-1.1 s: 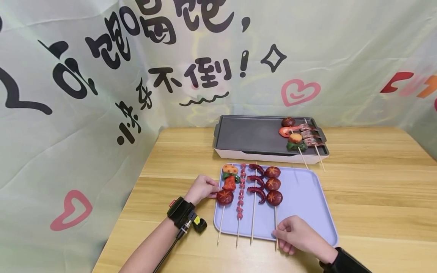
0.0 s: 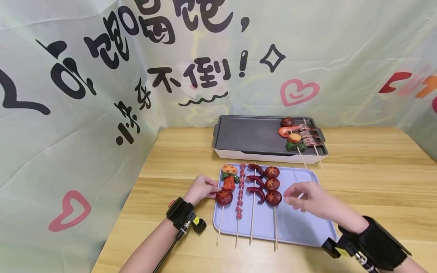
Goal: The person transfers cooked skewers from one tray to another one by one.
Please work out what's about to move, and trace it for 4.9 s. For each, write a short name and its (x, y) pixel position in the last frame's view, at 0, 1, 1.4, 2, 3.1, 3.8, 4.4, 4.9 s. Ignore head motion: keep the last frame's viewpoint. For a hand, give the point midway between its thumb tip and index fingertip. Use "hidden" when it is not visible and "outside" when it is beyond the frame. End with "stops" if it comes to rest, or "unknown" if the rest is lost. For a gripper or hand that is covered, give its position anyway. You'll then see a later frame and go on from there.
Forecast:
shrimp, mushroom and green pepper skewer: (294, 138) (294, 138) (294, 138) (294, 138) (297, 136) (302, 142) (305, 162) (306, 179)
right hand: (288, 201) (306, 153) (305, 157) (302, 158) (306, 156) (312, 165) (315, 189) (313, 211)

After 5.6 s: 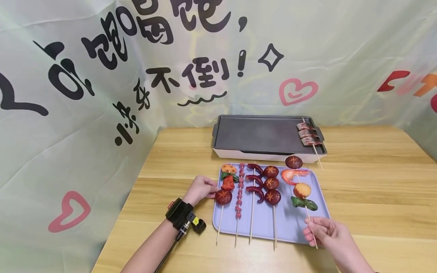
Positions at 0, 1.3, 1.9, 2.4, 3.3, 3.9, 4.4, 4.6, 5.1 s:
shrimp, mushroom and green pepper skewer: (302, 190) (295, 198) stops
right hand: (310, 225) (304, 232) (299, 233) (300, 234) (310, 199) (322, 158) (324, 159) (323, 159) (321, 161)

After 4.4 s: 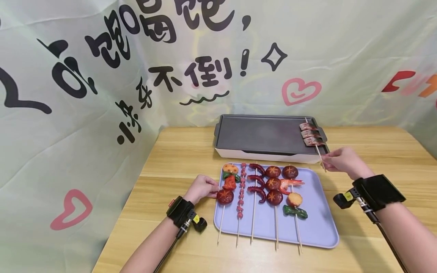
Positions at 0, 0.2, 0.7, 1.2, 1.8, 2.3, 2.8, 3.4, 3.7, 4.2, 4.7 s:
fish slice skewer: (313, 140) (313, 140) (313, 139) (313, 140) (315, 137) (320, 141) (323, 158) (325, 178) (322, 186) (319, 197) (316, 200)
right hand: (327, 160) (326, 160) (324, 162) (323, 162) (325, 159) (330, 167) (334, 189) (333, 214) (330, 224) (327, 238) (326, 242)

